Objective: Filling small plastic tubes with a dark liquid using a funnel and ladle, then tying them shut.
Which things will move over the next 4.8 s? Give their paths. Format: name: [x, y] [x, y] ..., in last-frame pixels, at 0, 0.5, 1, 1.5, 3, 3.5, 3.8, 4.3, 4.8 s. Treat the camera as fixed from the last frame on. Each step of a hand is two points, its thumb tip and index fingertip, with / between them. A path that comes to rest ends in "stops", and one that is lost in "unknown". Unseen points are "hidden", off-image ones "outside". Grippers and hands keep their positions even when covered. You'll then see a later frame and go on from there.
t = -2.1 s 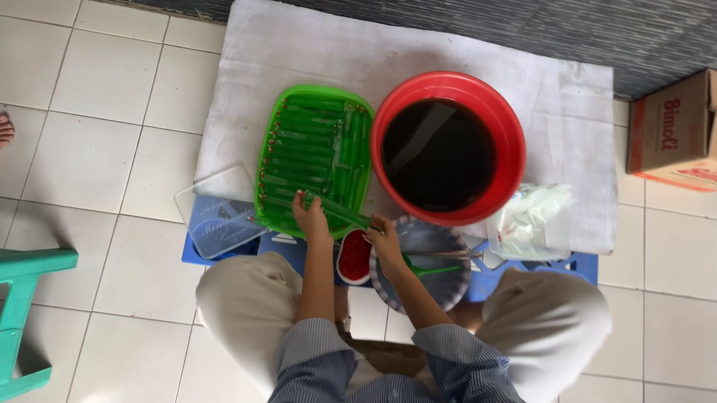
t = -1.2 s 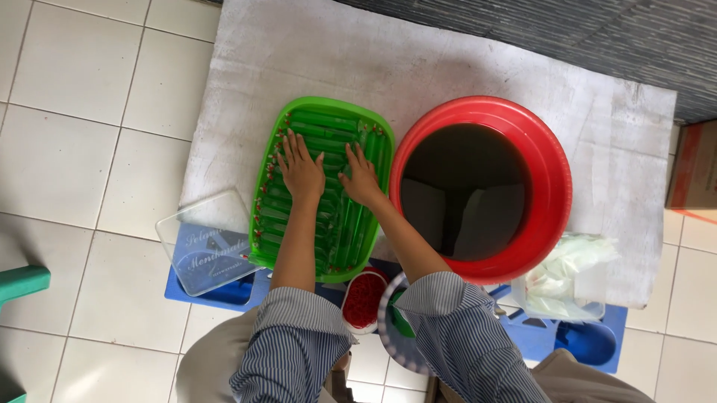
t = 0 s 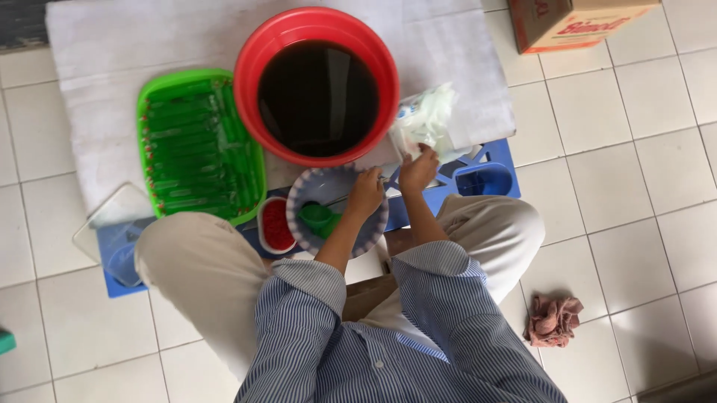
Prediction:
clear plastic tube sleeve: hidden [400, 175] [401, 172] [394, 165] [289, 188] [299, 179] [303, 176] [307, 179] hidden
green plastic funnel: [316, 216] [316, 216] [316, 216] [316, 216] [314, 149] [334, 141] [333, 143] [323, 153] [310, 166]
left hand: [380, 181]/[382, 172] [410, 162]/[410, 164] [420, 143]/[421, 148] [412, 138]/[410, 139] [301, 190]/[292, 181] [308, 181]/[304, 175] [314, 178]/[311, 172] [316, 181]/[311, 174] [304, 179]/[294, 158]
right hand: [410, 156]/[421, 146] [411, 169]/[409, 167] [389, 194]/[387, 194] [379, 179]/[383, 182] [315, 180]/[322, 178] [335, 167]/[336, 168] [335, 170]/[334, 170] [329, 176]/[329, 174] [320, 188]/[318, 186]

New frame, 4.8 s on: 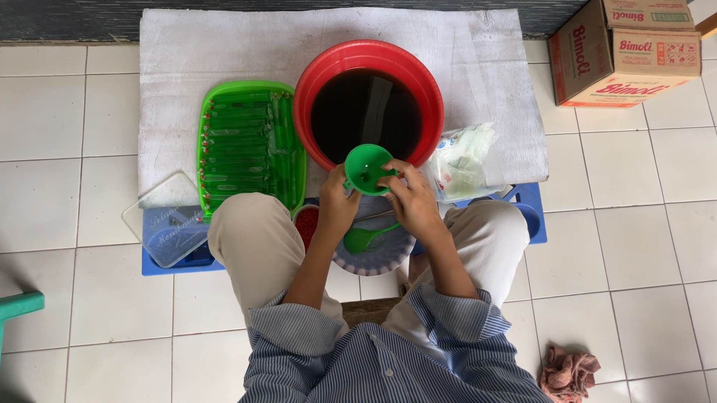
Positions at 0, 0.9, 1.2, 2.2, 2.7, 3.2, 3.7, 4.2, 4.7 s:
clear plastic tube sleeve: hidden hidden hidden [352, 161] [356, 164] [353, 168] [356, 172] [369, 177] [367, 177]
green plastic funnel: [369, 169] [354, 159] [349, 156] [331, 131] [340, 134] [340, 129] [349, 135] [366, 144] [369, 148]
green plastic ladle: [363, 238] [366, 237] [367, 238] [379, 153] [377, 162] [373, 130] [398, 126] [392, 121] [386, 119]
left hand: [363, 179]/[358, 159] [358, 170]/[339, 134] [355, 168]/[334, 133] [347, 145]/[315, 118] [351, 144]/[323, 117] [347, 150]/[319, 125] [349, 161]/[329, 135] [369, 163]/[347, 135] [370, 162]/[351, 128]
right hand: [380, 188]/[380, 185] [388, 233]/[382, 224] [389, 229]/[387, 228] [393, 157]/[398, 158] [385, 162]/[394, 164] [394, 142]/[398, 140] [429, 144]/[432, 148] [425, 139]/[426, 140] [421, 138]/[423, 134]

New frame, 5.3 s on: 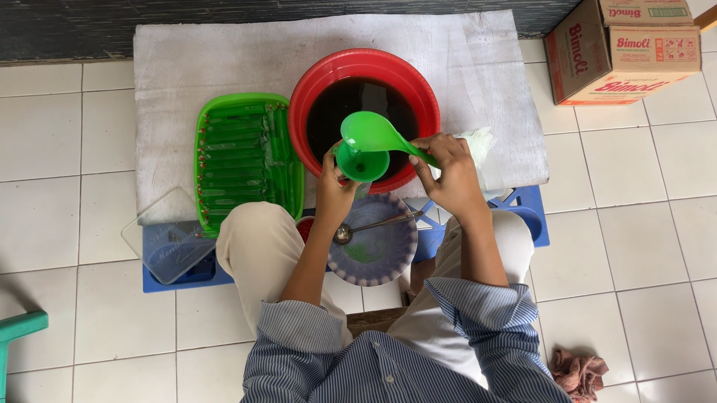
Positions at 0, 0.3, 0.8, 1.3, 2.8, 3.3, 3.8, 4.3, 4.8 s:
green plastic funnel: [362, 162] [362, 163] [357, 157] [344, 159] [343, 150] [353, 148] [354, 151] [354, 153] [351, 160]
green plastic ladle: [376, 134] [374, 143] [402, 100] [379, 160] [363, 128] [376, 107] [370, 116] [364, 120] [359, 141]
left hand: [364, 172]/[342, 141] [362, 172]/[339, 143] [362, 171]/[339, 143] [351, 168]/[332, 141] stops
right hand: [409, 156]/[411, 149] [406, 160]/[408, 151] [423, 135]/[423, 129] [394, 173]/[392, 167] [391, 157]/[385, 146] [413, 141]/[407, 128] [421, 145]/[409, 131] [424, 142]/[407, 131] [419, 140]/[397, 134]

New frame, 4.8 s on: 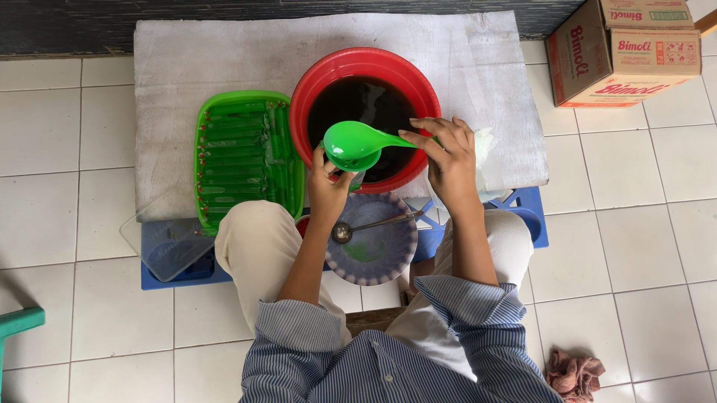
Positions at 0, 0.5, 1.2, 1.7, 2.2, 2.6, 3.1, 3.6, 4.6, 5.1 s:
clear plastic tube sleeve: [356, 181] [351, 180] [349, 176] [349, 176] [340, 175] [347, 177] hidden hidden hidden hidden
green plastic funnel: [353, 159] [351, 146] [349, 142] [348, 143] [337, 140] [342, 141] [350, 150] [351, 156] [351, 148] [348, 146]
green plastic ladle: [362, 140] [382, 108] [380, 165] [381, 162] [371, 116] [387, 101] [383, 121] [373, 131] [392, 102] [379, 167]
left hand: [354, 168]/[329, 138] [350, 168]/[324, 137] [349, 162]/[322, 136] [346, 165]/[321, 137] [340, 160]/[308, 132] [347, 161]/[315, 132] [358, 163]/[325, 131] stops
right hand: [423, 139]/[400, 133] [407, 142]/[406, 140] [400, 183]/[401, 175] [401, 179]/[399, 172] [407, 149]/[399, 140] [432, 143]/[425, 137] [444, 154]/[430, 140] [437, 159]/[420, 144] [421, 144]/[420, 136] [391, 178]/[391, 172]

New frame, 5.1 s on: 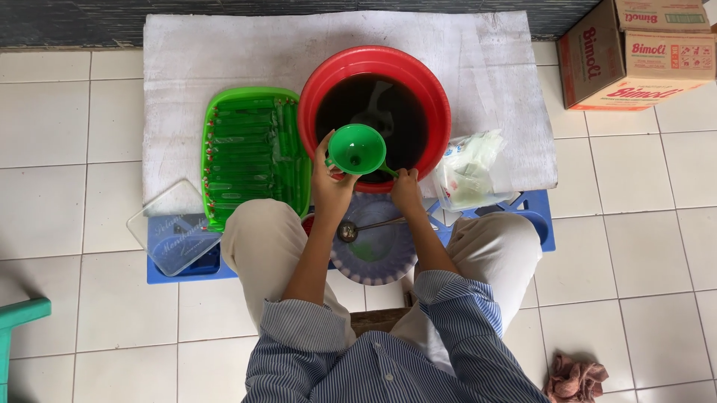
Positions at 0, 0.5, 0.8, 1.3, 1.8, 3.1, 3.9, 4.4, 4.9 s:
green plastic ladle: [385, 169] [386, 173] [383, 176] [393, 164] [388, 107] [379, 129] [395, 150] [386, 165] [390, 168]
left hand: [363, 164]/[330, 133] [367, 166]/[334, 134] [368, 166]/[335, 134] [367, 167]/[333, 135] [367, 166]/[334, 135] [368, 167]/[335, 136] [361, 163]/[345, 140] [349, 163]/[323, 135] [354, 164]/[321, 130]
right hand: [398, 181]/[398, 175] [399, 186]/[400, 181] [400, 192]/[399, 185] [399, 169]/[397, 164] [424, 142]/[423, 138] [446, 153]/[435, 146] [422, 177]/[416, 164] [402, 173]/[404, 176] [403, 177]/[404, 179]

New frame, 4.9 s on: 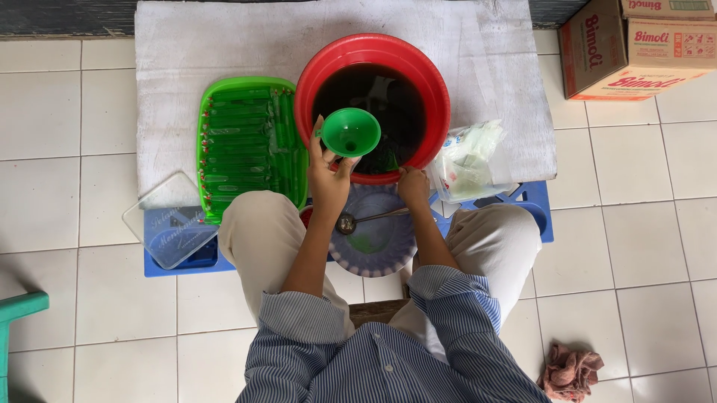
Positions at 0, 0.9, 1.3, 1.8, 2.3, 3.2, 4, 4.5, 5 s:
green plastic funnel: [351, 132] [346, 142] [351, 144] [360, 152] [354, 137] [349, 135] [341, 133] [352, 139] [356, 148]
green plastic ladle: [389, 158] [381, 112] [405, 106] [385, 133] [408, 87] [375, 158] [388, 107] [395, 112] [378, 125]
left hand: [352, 154]/[317, 118] [352, 153]/[318, 118] [356, 155]/[320, 120] [361, 158]/[326, 123] [358, 156]/[326, 121] [351, 156]/[322, 120] [347, 157]/[314, 126] [354, 159]/[325, 127] [357, 158]/[328, 129]
right hand: [402, 167]/[403, 170] [429, 134]/[416, 143] [464, 140]/[449, 145] [446, 168]/[441, 151] [450, 138]/[448, 123] [402, 163]/[399, 164] [439, 135]/[431, 131] [459, 146]/[450, 138] [450, 161]/[440, 148]

